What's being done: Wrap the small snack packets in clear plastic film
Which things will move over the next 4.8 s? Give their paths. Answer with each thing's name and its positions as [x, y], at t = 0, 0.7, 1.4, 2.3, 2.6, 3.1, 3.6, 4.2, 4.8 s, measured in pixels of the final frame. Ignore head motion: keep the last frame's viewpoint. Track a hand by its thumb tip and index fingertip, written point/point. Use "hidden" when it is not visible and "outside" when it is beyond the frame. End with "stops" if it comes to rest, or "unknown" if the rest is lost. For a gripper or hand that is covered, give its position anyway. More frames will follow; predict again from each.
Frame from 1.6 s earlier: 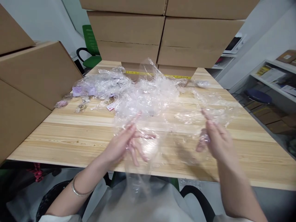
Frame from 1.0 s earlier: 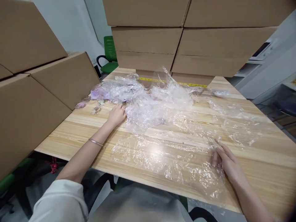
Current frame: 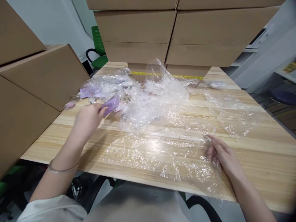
clear plastic film sheet: [162, 157] [162, 157] [162, 157] [172, 144] [169, 145] [167, 152] [172, 152] [175, 138] [173, 149]
purple and silver snack packets: [111, 105] [175, 145] [175, 147] [173, 146] [173, 146] [173, 146] [173, 146] [181, 140] [177, 153]
left hand: [107, 108]/[105, 113] [165, 141]/[161, 142] [164, 163]/[167, 139] [124, 146]/[127, 147] [127, 135]/[128, 140] [127, 145]/[123, 132] [132, 155]/[142, 149] [134, 131]/[130, 137] [140, 145]/[142, 137]

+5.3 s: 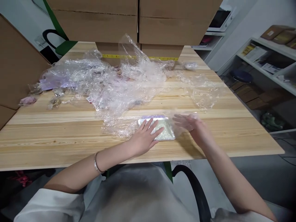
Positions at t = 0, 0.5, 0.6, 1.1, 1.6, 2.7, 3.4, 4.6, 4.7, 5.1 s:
clear plastic film sheet: [153, 128] [142, 129] [143, 128] [150, 126] [152, 128] [183, 61] [182, 65] stops
purple and silver snack packets: [157, 129] [148, 129] [148, 129] [150, 127] [152, 128] [182, 61] [181, 65] stops
clear plastic film sheet: [202, 90] [202, 90] [202, 90] [202, 90] [202, 90] [202, 90] [183, 113] [164, 133] stops
clear plastic film sheet: [113, 101] [113, 101] [113, 101] [113, 101] [113, 101] [113, 101] [113, 101] [113, 101] [113, 101] [137, 95]
left hand: [159, 141]/[163, 128] [128, 136]/[138, 125] [114, 131]/[125, 122] [151, 128]/[155, 123] [145, 144]/[157, 129] [141, 112]/[145, 112] [142, 112]/[143, 111] [84, 101]/[82, 99] [86, 98]/[70, 89] [130, 93]/[127, 85]
right hand: [183, 118]/[176, 118] [153, 131]/[144, 123] [153, 131]/[144, 125] [153, 129]/[152, 124] [156, 141]/[151, 122] [184, 61]/[185, 65] [169, 124]/[163, 116] [158, 139]/[162, 127] [158, 137]/[162, 126] [156, 134]/[158, 123]

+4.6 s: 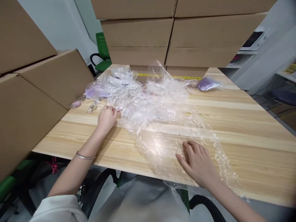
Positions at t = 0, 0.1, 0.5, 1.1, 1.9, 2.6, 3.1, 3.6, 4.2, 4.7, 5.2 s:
clear plastic film sheet: [185, 151] [184, 152] [184, 150] [185, 149] [186, 150] [186, 150] [180, 149] [185, 140] [178, 142] [179, 143] [178, 140]
white-red packet and gold-red snack stick: [120, 105] [120, 105] [120, 105] [122, 105] [114, 101] [186, 143] [184, 147] stops
clear plastic film sheet: [141, 114] [141, 114] [160, 109] [160, 112] stops
left hand: [116, 109]/[115, 107] [117, 106]/[108, 98] [152, 106]/[150, 98] [123, 109]/[119, 102] [118, 108]/[116, 108] [185, 151]/[180, 138] [159, 159]/[161, 158] [154, 150]/[157, 142] [139, 130]/[137, 132] [163, 150]/[176, 142] [146, 136]/[151, 134]
right hand: [178, 156]/[183, 144] [178, 154]/[182, 143] [176, 150]/[179, 139] [176, 150]/[178, 138] [170, 152]/[177, 135] [191, 143]/[196, 148] [212, 183]/[196, 172] [220, 141]/[218, 142] [216, 142]/[226, 153] [214, 162]/[203, 144] [218, 158]/[207, 147]

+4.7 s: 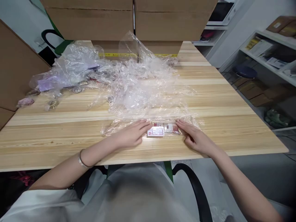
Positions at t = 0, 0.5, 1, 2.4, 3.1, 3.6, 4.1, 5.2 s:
clear plastic film sheet: [153, 127] [152, 124] [149, 131] [148, 130] [147, 130] [144, 130] [145, 131] [168, 139]
white-red packet and gold-red snack stick: [160, 129] [160, 129] [158, 134] [166, 130] [163, 129] [156, 129] [156, 131] [167, 143]
left hand: [140, 136]/[152, 126] [121, 126]/[128, 123] [112, 130]/[112, 135] [160, 146]/[166, 132] [165, 143]/[165, 132] [148, 137]/[151, 127] [120, 133]/[122, 129] [173, 133]/[176, 126]
right hand: [186, 137]/[176, 124] [189, 132]/[180, 125] [185, 128]/[184, 129] [186, 134]/[180, 120] [171, 129]/[179, 114] [155, 146]/[152, 128] [155, 146]/[152, 128] [172, 144]/[178, 127]

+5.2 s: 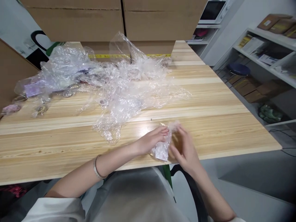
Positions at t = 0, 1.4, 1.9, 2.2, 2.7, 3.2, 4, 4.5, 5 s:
clear plastic film sheet: [163, 142] hidden [177, 64] stops
white-red packet and gold-red snack stick: [162, 147] hidden [177, 64] stops
clear plastic film sheet: [121, 111] [121, 111] [127, 109] [129, 111] [110, 113] [117, 134] [120, 143] [133, 149] [140, 141]
clear plastic film sheet: [157, 94] [157, 94] [156, 93] [160, 87] [172, 83] [181, 91] stops
left hand: [167, 136]/[171, 128] [97, 106]/[100, 103] [119, 123]/[118, 111] [117, 122]/[121, 113] [102, 107]/[105, 113] [109, 113]/[121, 126] [105, 135]/[113, 128] [119, 130]/[134, 138] [108, 134]/[100, 133]

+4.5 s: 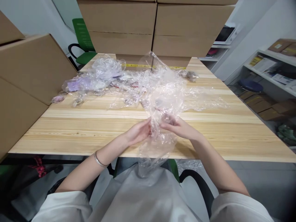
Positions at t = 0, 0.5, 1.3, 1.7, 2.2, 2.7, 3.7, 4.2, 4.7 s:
clear plastic film sheet: [158, 136] [165, 130] [177, 129] [178, 128] [173, 134] [156, 137] [150, 128] [143, 129] [135, 138]
small pink wrapped snack: [145, 103] [145, 103] [145, 99] [145, 102] [143, 106] [141, 112] [147, 118] [139, 124] [135, 128]
small dark wrapped snack: [159, 102] [159, 102] [159, 102] [159, 102] [157, 104] [149, 108] [157, 117] [153, 126] [145, 134]
left hand: [152, 117]/[160, 127] [145, 117]/[136, 118] [148, 106]/[149, 101] [158, 102]/[160, 100] [156, 105]/[154, 103] [150, 113]/[148, 116] [141, 132]/[147, 133] [142, 150]/[146, 136] [128, 151]/[133, 151]
right hand: [160, 124]/[153, 114] [188, 104]/[178, 102] [195, 111]/[192, 97] [195, 112]/[191, 97] [183, 116]/[174, 106] [155, 106]/[150, 106] [180, 137]/[168, 133] [160, 146]/[153, 148] [148, 136]/[141, 128]

